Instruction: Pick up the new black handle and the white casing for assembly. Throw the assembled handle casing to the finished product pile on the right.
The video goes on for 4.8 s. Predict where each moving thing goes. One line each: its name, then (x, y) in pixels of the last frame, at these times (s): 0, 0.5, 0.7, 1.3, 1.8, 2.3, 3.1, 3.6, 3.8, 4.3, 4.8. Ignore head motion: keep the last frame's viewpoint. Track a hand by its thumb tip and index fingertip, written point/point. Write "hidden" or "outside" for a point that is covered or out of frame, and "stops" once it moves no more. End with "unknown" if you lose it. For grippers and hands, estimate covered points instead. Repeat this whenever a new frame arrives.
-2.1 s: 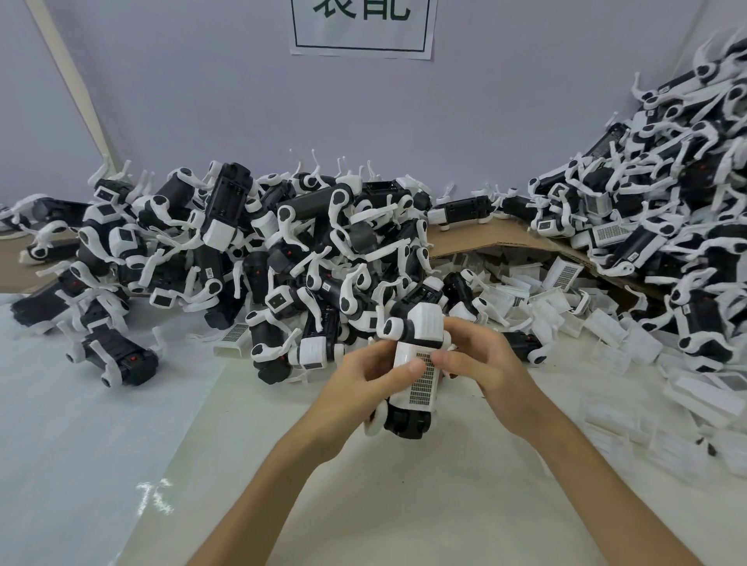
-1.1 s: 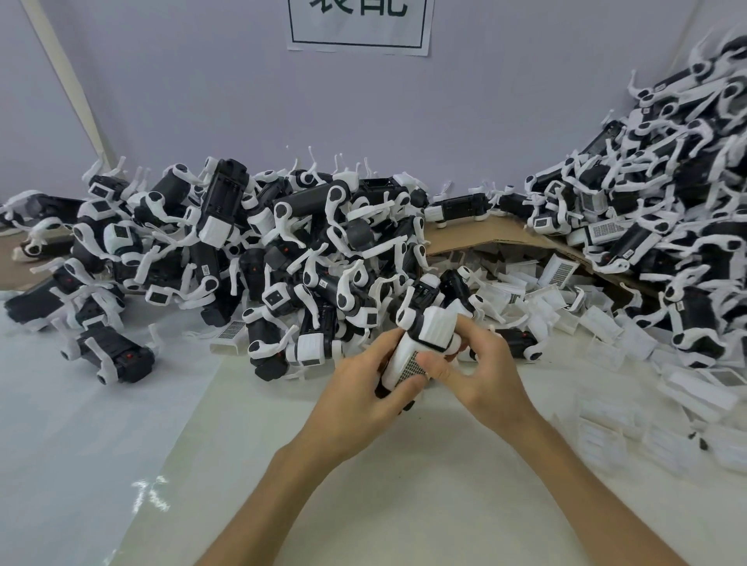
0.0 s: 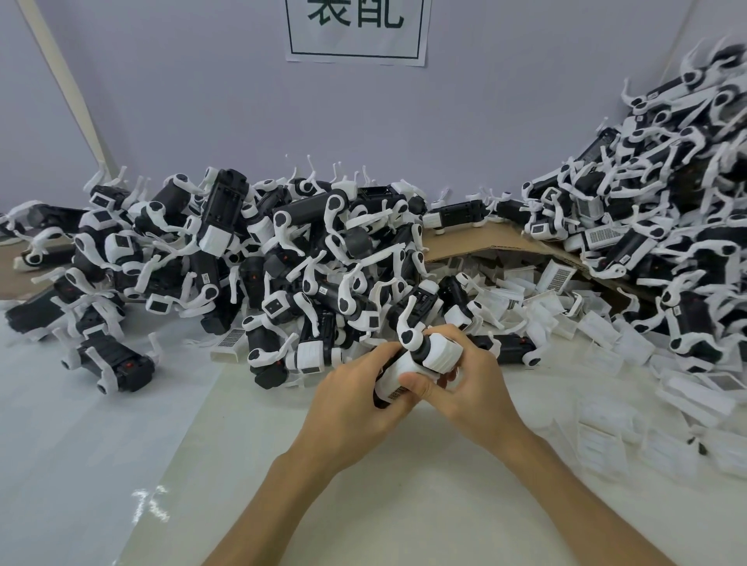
black and white robot dog body with casing: (414, 366) (414, 368) (408, 356) (389, 372) (391, 381) (393, 381) outside hidden hidden hidden hidden
black and white robot dog body: hidden hidden hidden hidden hidden hidden (417, 362) (409, 364) (408, 367) (430, 338) (484, 296)
left hand: (423, 389)/(417, 356) (428, 398)/(416, 360) (431, 378)/(414, 357) (393, 335)/(415, 384) (399, 349)/(431, 377) (389, 347)/(422, 370) (352, 323)/(383, 344) (388, 368)/(395, 341) (391, 381)/(396, 365) (392, 364)/(402, 345) (387, 360)/(393, 331)
right hand: (401, 374)/(415, 341) (400, 374)/(412, 343) (410, 358)/(420, 316) (416, 355)/(428, 299) (410, 368)/(411, 339) (433, 366)/(414, 348) outside (426, 345)/(419, 321) (432, 344)/(421, 337) (466, 324)/(460, 316) (527, 298)/(526, 291)

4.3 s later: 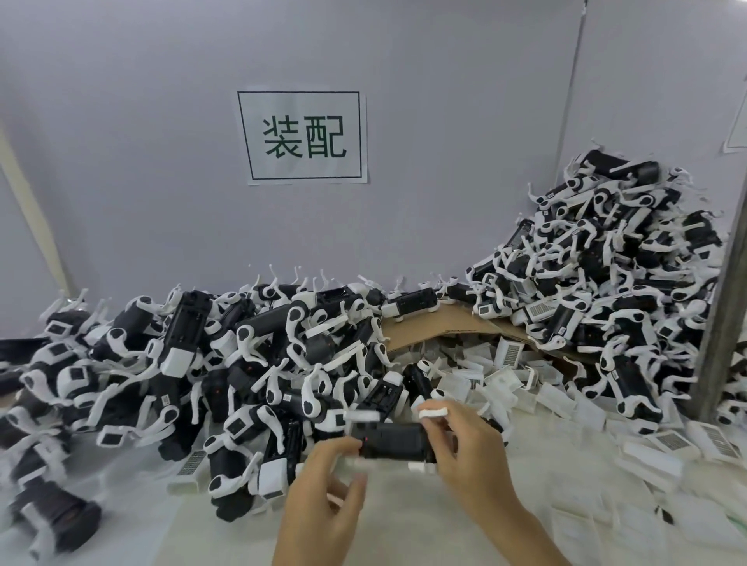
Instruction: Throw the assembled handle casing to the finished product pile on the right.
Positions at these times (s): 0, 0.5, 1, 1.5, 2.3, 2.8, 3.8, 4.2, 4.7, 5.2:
black and white robot dog body: (393, 441) (437, 392) (388, 484) (348, 465) (353, 477) (359, 459) (380, 468) (377, 466) (369, 467) (368, 465)
white casing with grille: hidden hidden hidden (505, 393) (474, 398) (475, 414) (395, 473) (384, 469) (375, 467) (372, 467)
left hand: (361, 473)/(368, 451) (356, 469)/(357, 440) (384, 540)/(376, 453) (373, 469)/(357, 489) (363, 458)/(375, 464) (353, 465)/(371, 440) (378, 473)/(391, 461) (400, 497)/(386, 449) (393, 496)/(386, 451) (389, 496)/(383, 448)
right hand: (428, 418)/(421, 411) (476, 388)/(474, 381) (389, 449)/(387, 446) (509, 397)/(513, 384) (482, 416)/(475, 382) (470, 419)/(457, 393) (383, 473)/(366, 442) (386, 446)/(365, 425) (375, 465)/(376, 426) (373, 464)/(360, 452)

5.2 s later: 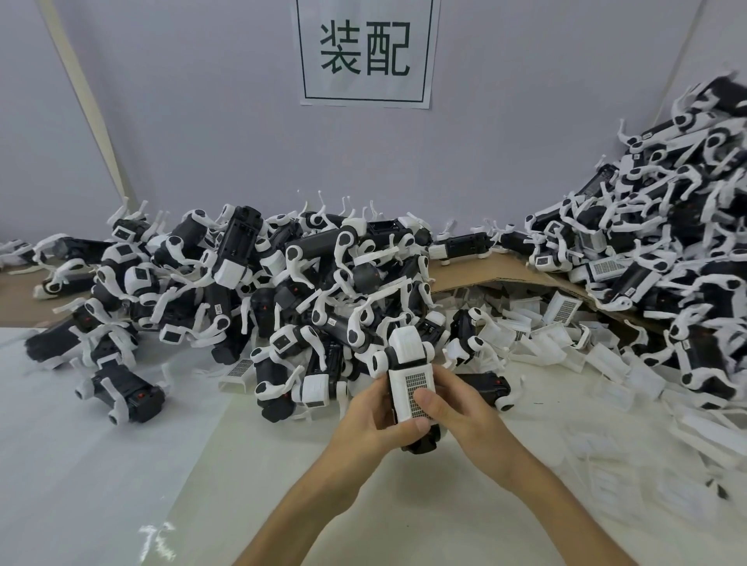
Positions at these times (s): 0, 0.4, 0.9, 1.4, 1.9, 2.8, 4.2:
black and white robot dog body: (411, 390) (413, 390) (421, 405) (422, 400) (416, 401) (411, 404) (416, 400)
white casing with grille: (413, 393) (413, 394) (408, 421) (410, 417) (410, 410) (413, 402) (408, 414)
left hand: (429, 421)/(425, 378) (426, 421)/(426, 381) (438, 431)/(433, 401) (444, 427)/(441, 406) (437, 418)/(433, 403) (415, 382)/(438, 411) (421, 423)/(415, 394)
right hand: (415, 390)/(400, 379) (411, 392)/(399, 379) (400, 423)/(416, 366) (414, 397)/(427, 376) (419, 388)/(419, 372) (442, 373)/(434, 349) (436, 375)/(419, 365)

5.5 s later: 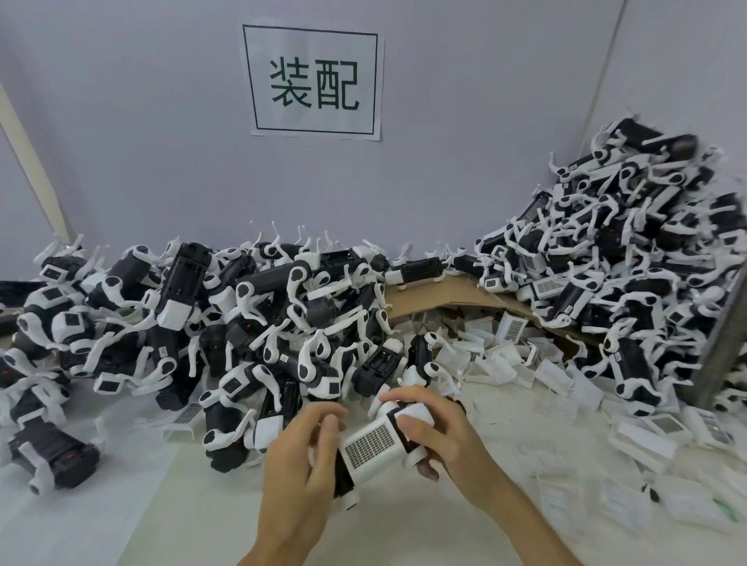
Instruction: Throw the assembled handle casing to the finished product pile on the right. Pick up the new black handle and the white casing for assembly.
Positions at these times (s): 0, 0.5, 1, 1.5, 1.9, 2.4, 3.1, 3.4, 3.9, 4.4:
black and white robot dog body: (376, 447) (592, 42) hidden hidden hidden hidden hidden hidden hidden hidden
black and white robot dog body: (419, 359) (419, 359) (410, 358) (422, 361) (427, 341) (368, 390) (309, 421) (325, 418) (322, 404) (332, 404)
white casing with grille: (372, 447) (597, 31) hidden hidden hidden hidden hidden hidden hidden hidden
white casing with grille: hidden hidden hidden hidden (418, 383) (418, 383) (418, 383) (418, 383) (429, 401) (438, 392)
left hand: (331, 418)/(351, 420) (315, 417)/(336, 407) (303, 424)/(307, 418) (316, 428)/(326, 421) (350, 442)/(358, 439) (366, 435)/(334, 376) (336, 410)/(324, 430) (326, 408)/(347, 396) (317, 394)/(363, 405) (316, 391)/(357, 384)
right hand: (398, 417)/(383, 404) (590, 99)/(564, 125) (410, 392)/(406, 361) (435, 372)/(435, 353) (445, 350)/(449, 344) (394, 399)/(373, 383) (444, 380)/(432, 366) (429, 374)/(402, 386) (426, 412)/(423, 383) (427, 394)/(426, 380)

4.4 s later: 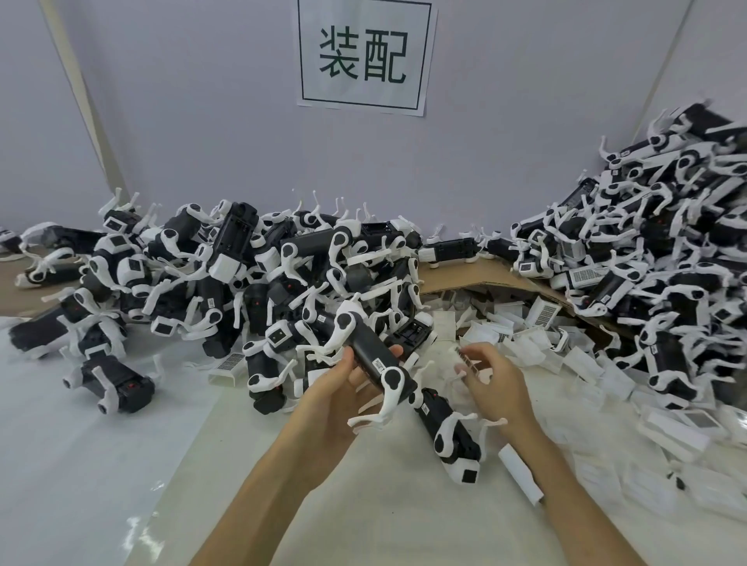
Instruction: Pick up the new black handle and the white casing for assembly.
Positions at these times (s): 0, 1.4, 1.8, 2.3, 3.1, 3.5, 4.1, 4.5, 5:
black and white robot dog body: (373, 356) (391, 370) (394, 367) (387, 377) (387, 379) (375, 371) (391, 394) (421, 350) (448, 370)
black and white robot dog body: (448, 432) (448, 432) (448, 432) (448, 432) (448, 432) (448, 432) (448, 432) (448, 432) (428, 441)
white casing with grille: (469, 362) (402, 372) (399, 368) (388, 378) (389, 388) (367, 390) (377, 404) (413, 355) (455, 359)
left hand: (357, 344)/(395, 343) (400, 378)/(398, 362) (387, 367)/(405, 354) (408, 389)/(402, 366) (408, 410)/(401, 367) (388, 393)/(386, 370) (390, 407)/(382, 381) (400, 391)/(385, 354) (437, 461)/(440, 402)
right hand: (456, 365)/(456, 353) (411, 365)/(412, 361) (408, 370)/(416, 359) (394, 390)/(413, 379) (388, 383)/(390, 365) (382, 390)/(401, 328) (381, 411)/(376, 367) (426, 350)/(449, 326) (448, 330)/(429, 321)

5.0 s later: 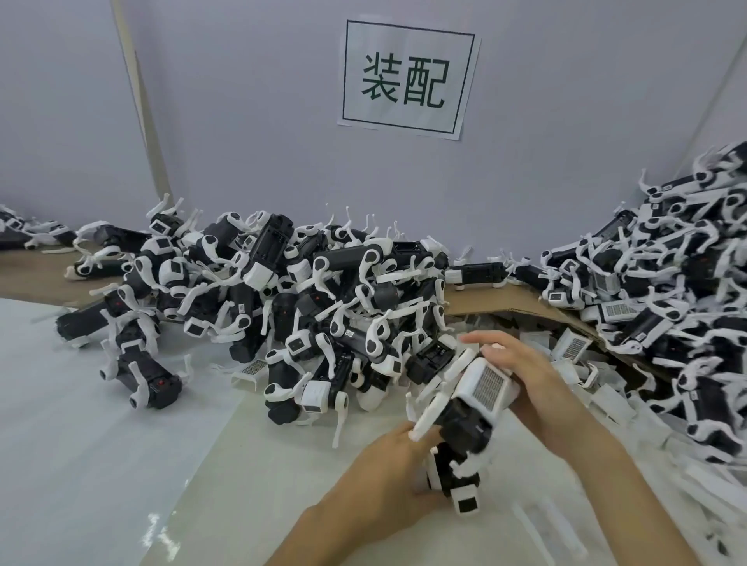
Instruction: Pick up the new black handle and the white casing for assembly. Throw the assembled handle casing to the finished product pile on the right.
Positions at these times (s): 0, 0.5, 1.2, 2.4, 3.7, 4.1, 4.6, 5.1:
black and white robot dog body: (476, 399) outside hidden hidden hidden hidden hidden hidden
black and white robot dog body: (453, 470) (451, 459) (441, 438) (406, 428) (383, 427) (385, 427) (383, 418) (397, 434)
white casing with grille: hidden (504, 367) (478, 384) (456, 382) (438, 412) (439, 413) (438, 407) (416, 427)
left hand: (456, 491)/(462, 429) (451, 490)/(464, 439) (464, 471)/(438, 437) (415, 388)/(419, 379) (384, 373)/(411, 396) (412, 441)/(404, 407) (409, 405)/(401, 386) (414, 394)/(414, 370)
right hand: (476, 357)/(457, 345) (688, 134)/(672, 136) (488, 398)/(484, 400) (460, 382)/(451, 389) (408, 416)/(418, 390) (422, 401)/(416, 388) (425, 414)/(426, 377) (408, 439)/(391, 367)

